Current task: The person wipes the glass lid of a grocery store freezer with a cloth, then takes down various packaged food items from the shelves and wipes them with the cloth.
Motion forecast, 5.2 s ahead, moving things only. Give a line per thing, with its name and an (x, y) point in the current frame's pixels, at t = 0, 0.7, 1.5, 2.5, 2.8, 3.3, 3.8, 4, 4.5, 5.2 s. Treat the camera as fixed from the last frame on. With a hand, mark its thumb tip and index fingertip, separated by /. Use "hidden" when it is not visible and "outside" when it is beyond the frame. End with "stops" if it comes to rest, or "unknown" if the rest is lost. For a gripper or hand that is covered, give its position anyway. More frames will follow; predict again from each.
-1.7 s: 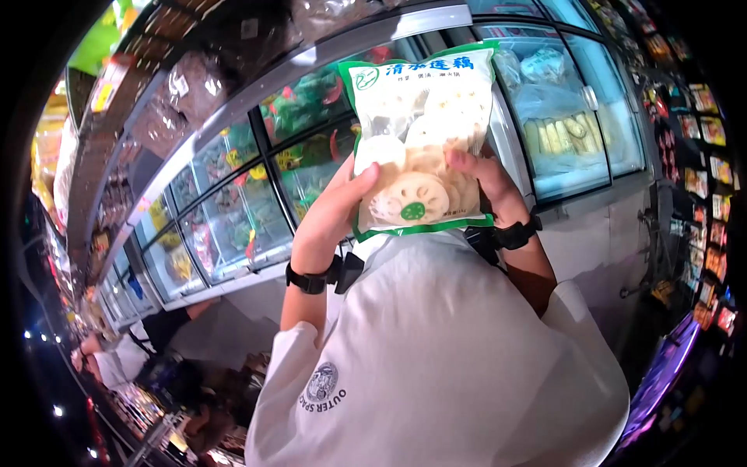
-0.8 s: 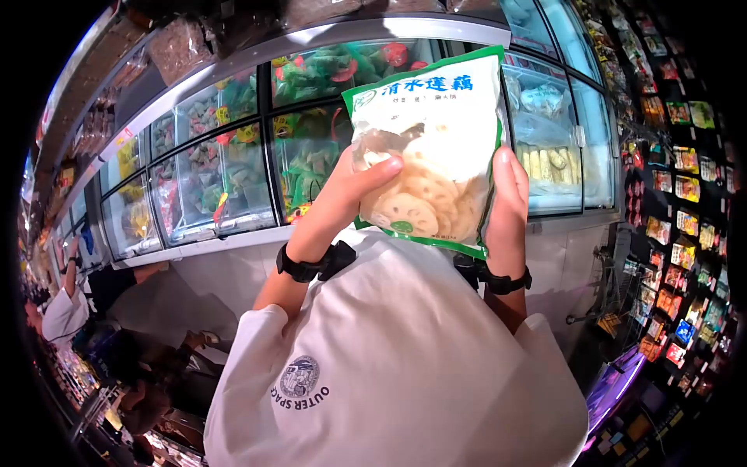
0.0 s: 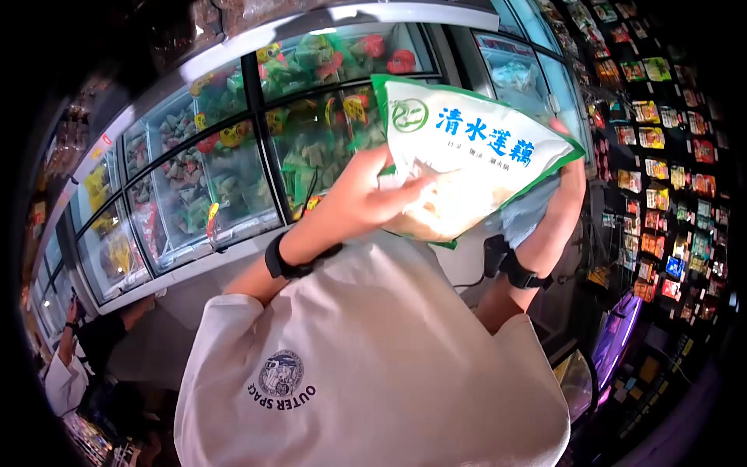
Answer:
green-edged bag of sliced lotus root: (461, 161) (338, 161) (348, 183) (269, 164) (279, 137) (277, 189) (287, 193) (318, 215) (346, 172) (334, 187)
blue cleaning cloth: (528, 212) (331, 161) (486, 173) (349, 44) (243, 191) (235, 218) (244, 218) (322, 107) (394, 231) (364, 172)
left hand: (427, 185)/(434, 158) (326, 161)/(327, 139) (278, 154)/(313, 100) (268, 147)/(331, 159) (260, 150)/(313, 136) (262, 165)/(306, 149) (270, 183)/(304, 170) (313, 183)/(344, 169) (353, 160)/(312, 171) (300, 146)/(326, 155)
right hand: (579, 147)/(553, 123) (366, 202)/(342, 168) (503, 192)/(478, 155) (360, 102)/(339, 70) (309, 213)/(260, 181) (302, 235)/(257, 208) (304, 241)/(254, 220) (366, 154)/(336, 108) (439, 162)/(394, 119) (389, 155)/(356, 136)

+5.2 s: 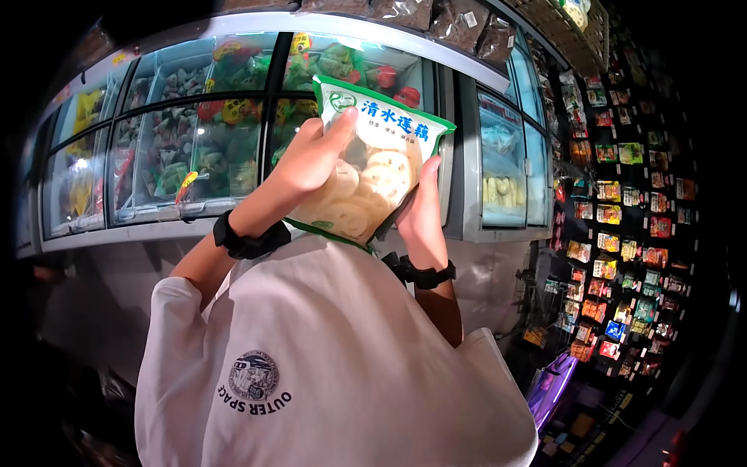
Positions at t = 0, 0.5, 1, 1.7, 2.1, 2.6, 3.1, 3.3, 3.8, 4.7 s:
green-edged bag of sliced lotus root: (368, 166) (367, 140) (377, 131) (633, 42) (590, 21) (577, 9) stops
blue cleaning cloth: (415, 154) (411, 108) (399, 113) (491, 212) (512, 227) (442, 164) (307, 135) (289, 146) (284, 148) (211, 175)
left hand: (356, 119)/(364, 139) (370, 125)/(381, 138) (378, 106)/(385, 133) unknown
right hand: (428, 152)/(396, 133) (401, 162)/(404, 123) (384, 170)/(391, 134) (502, 229)/(484, 241) (524, 237)/(510, 227) (461, 161)/(450, 170) (305, 176)/(297, 155) (303, 189)/(298, 168) (323, 179)/(323, 160) (251, 156)/(261, 149)

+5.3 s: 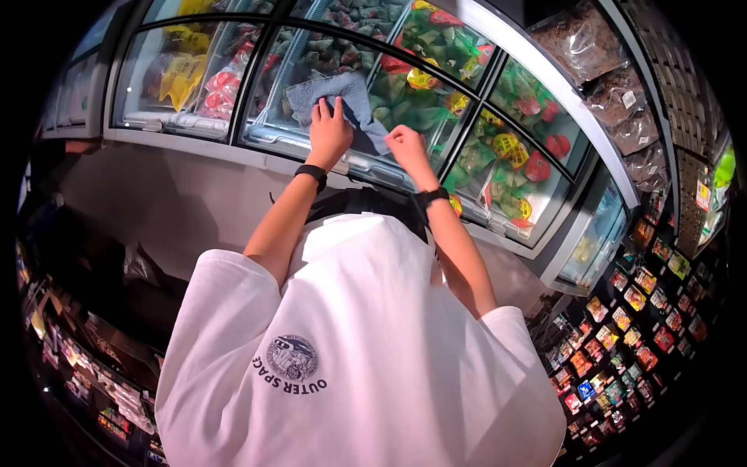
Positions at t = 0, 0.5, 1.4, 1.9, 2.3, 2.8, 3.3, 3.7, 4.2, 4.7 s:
blue cleaning cloth: (338, 107) (347, 126) (360, 99) (352, 107) (363, 65) (330, 116) (396, 124) (492, 152) (590, 245) (597, 262)
left hand: (344, 122)/(337, 97) (343, 135)/(340, 110) (339, 107)/(343, 84) (338, 134)/(338, 105) (349, 89)/(350, 64) (314, 145)/(322, 116) (401, 145)/(409, 139) (462, 223)/(488, 227) (554, 268)/(575, 280) (674, 282)/(685, 287)
right hand: (386, 138)/(391, 141) (384, 167)/(386, 166) (408, 92)/(417, 82) (369, 148)/(364, 122) (370, 111)/(375, 85) (352, 165)/(344, 140) (379, 140)/(377, 132) (456, 180)/(459, 154) (603, 230)/(595, 194) (613, 262)/(614, 235)

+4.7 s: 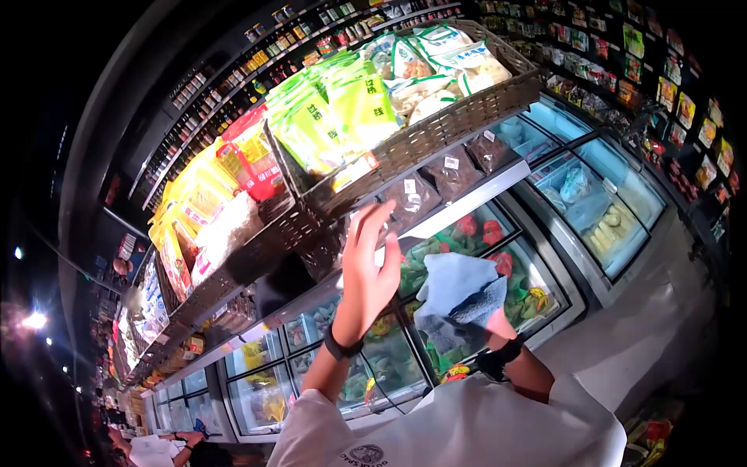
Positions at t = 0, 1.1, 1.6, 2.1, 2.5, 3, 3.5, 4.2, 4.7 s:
blue cleaning cloth: (460, 299) (539, 307) (540, 303) (541, 311) (548, 305) (535, 272) (408, 361) (447, 326) (468, 306)
green-edged bag of sliced lotus root: (416, 86) (423, 68) (418, 77) (422, 75) (418, 76) (437, 177) (440, 319) (431, 317) (439, 332)
left hand: (387, 233)/(391, 205) (421, 89)/(413, 86) (374, 20)/(367, 28) (416, 96)/(389, 93) (375, 54)/(367, 76) (360, 72)/(356, 118) (428, 254)/(433, 268) (410, 324)/(402, 318) (406, 330)/(434, 314)
right hand: (460, 279)/(442, 268) (564, 277)/(539, 266) (560, 280)/(533, 266) (573, 283)/(546, 266) (573, 283)/(546, 266) (571, 255)/(539, 235) (434, 327)/(417, 296) (434, 301)/(424, 297) (459, 310)/(450, 310)

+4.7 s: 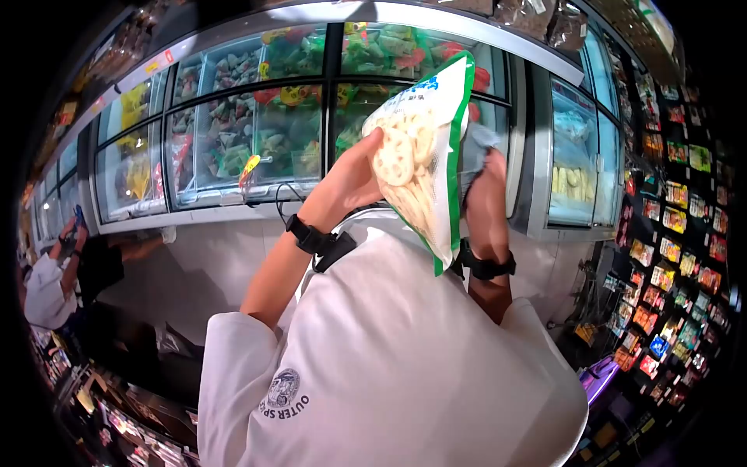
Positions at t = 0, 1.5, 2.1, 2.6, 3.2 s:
blue cleaning cloth: (476, 149) (466, 127) (452, 145) (397, 159) (391, 155)
green-edged bag of sliced lotus root: (420, 154) (420, 190) (414, 182) (353, 145) (323, 134)
left hand: (373, 123)/(418, 124) (445, 171)/(436, 164) (433, 199)/(411, 187) (365, 111)/(367, 114) (335, 107)/(343, 104)
right hand: (461, 145)/(446, 135) (451, 166)/(450, 127) (439, 177)/(431, 148) (398, 201)/(387, 178) (392, 196)/(373, 177)

